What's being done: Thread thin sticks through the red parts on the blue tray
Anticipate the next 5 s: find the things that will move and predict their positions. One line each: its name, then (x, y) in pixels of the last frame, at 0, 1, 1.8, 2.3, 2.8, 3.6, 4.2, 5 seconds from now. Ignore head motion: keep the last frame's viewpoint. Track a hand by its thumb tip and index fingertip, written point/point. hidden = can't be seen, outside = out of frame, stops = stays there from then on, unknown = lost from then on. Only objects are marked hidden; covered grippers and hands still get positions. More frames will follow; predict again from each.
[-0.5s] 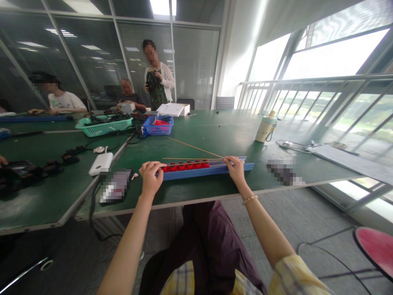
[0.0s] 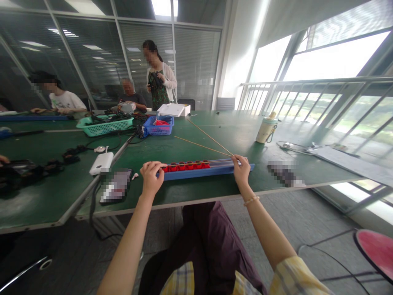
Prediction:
bunch of thin wooden sticks: (204, 147) (193, 160) stops
left hand: (161, 169)/(166, 167) (158, 168)/(163, 164) (160, 169)/(165, 165) (164, 167)/(165, 163) (159, 165)/(160, 161) (159, 167)/(157, 160) (159, 168)/(160, 163) (160, 169)/(162, 163)
right hand: (233, 157)/(231, 158) (226, 160)/(223, 160) (229, 158)/(225, 158) (222, 161)/(219, 161) (227, 159)/(223, 158) stops

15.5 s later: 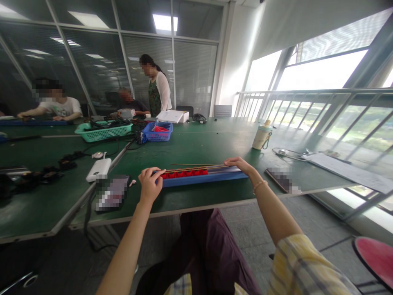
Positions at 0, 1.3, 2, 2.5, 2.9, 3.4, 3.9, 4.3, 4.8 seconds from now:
right hand: (226, 163)/(225, 166) (230, 156)/(230, 162) (227, 161)/(228, 163) (229, 164)/(225, 166) (227, 161)/(225, 165) stops

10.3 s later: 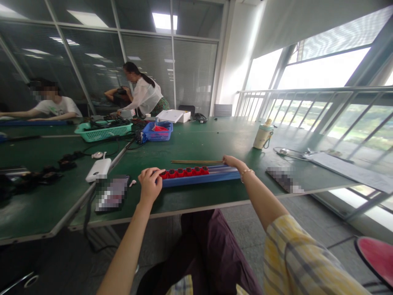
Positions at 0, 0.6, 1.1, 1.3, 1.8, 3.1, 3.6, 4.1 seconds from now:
left hand: (158, 176)/(165, 171) (158, 176)/(165, 171) (156, 176)/(161, 168) (154, 175)/(156, 166) (157, 176)/(164, 173) (158, 176)/(164, 174) (157, 176)/(164, 173) (156, 176)/(162, 171)

